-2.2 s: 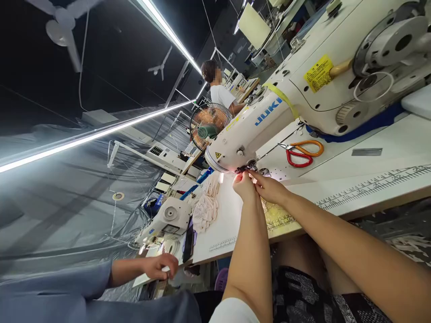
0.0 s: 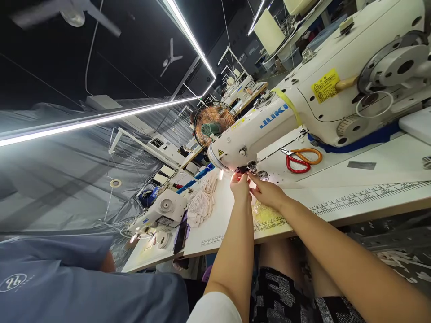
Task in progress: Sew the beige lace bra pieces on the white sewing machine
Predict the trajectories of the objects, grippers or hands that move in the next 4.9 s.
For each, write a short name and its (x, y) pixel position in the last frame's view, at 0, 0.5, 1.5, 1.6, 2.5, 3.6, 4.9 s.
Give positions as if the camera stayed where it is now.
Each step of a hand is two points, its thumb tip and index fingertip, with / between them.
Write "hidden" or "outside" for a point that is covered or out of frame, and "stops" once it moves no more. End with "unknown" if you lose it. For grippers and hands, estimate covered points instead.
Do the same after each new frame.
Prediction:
left hand: (248, 174)/(243, 177) (247, 175)/(242, 179) (247, 175)/(242, 179) (247, 175)/(242, 179) (248, 179)/(248, 173) (235, 180)/(240, 171) (256, 205)/(258, 194)
right hand: (252, 189)/(247, 174) (252, 191)/(246, 176) (252, 188)/(250, 174) (252, 188)/(250, 175) (254, 187)/(251, 175) (244, 181)/(246, 169) (258, 197)/(258, 197)

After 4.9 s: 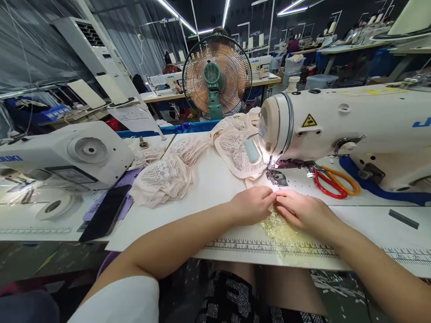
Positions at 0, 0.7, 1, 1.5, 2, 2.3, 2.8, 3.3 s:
left hand: (271, 213)/(274, 199) (262, 191)/(261, 184) (271, 203)/(267, 199) (268, 201)/(268, 199) (265, 191)/(268, 193) (264, 190)/(267, 191) (264, 189)/(264, 180) (265, 189)/(263, 177)
right hand: (282, 206)/(274, 204) (281, 209)/(274, 204) (281, 208)/(273, 203) (283, 207)/(273, 200) (282, 206)/(275, 201) (282, 207)/(276, 202) (282, 208)/(275, 201) (285, 215)/(279, 209)

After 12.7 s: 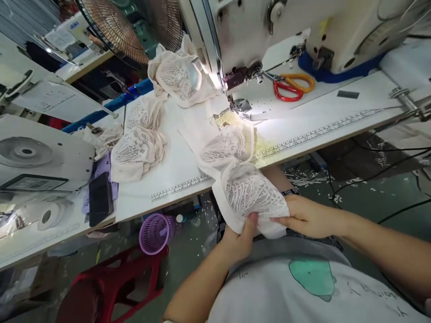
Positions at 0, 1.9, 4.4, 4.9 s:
beige lace bra: (237, 172) (237, 186) (258, 177) (237, 177)
left hand: (257, 215)/(260, 195) (232, 172)/(236, 180) (237, 153)/(229, 126) (225, 163)/(219, 141)
right hand: (273, 220)/(284, 233) (237, 165)/(252, 170) unknown

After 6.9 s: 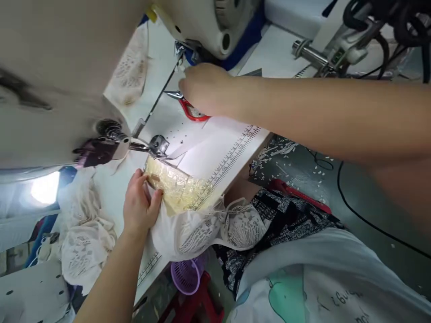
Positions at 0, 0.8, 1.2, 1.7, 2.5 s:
beige lace bra: (205, 229) (209, 226) (211, 241) (205, 238) outside
red and orange scissors: (203, 112) (196, 98) stops
left hand: (161, 189)/(150, 176) (154, 188)/(151, 189) (150, 212)/(156, 214) (149, 213)/(155, 215) outside/(425, 304)

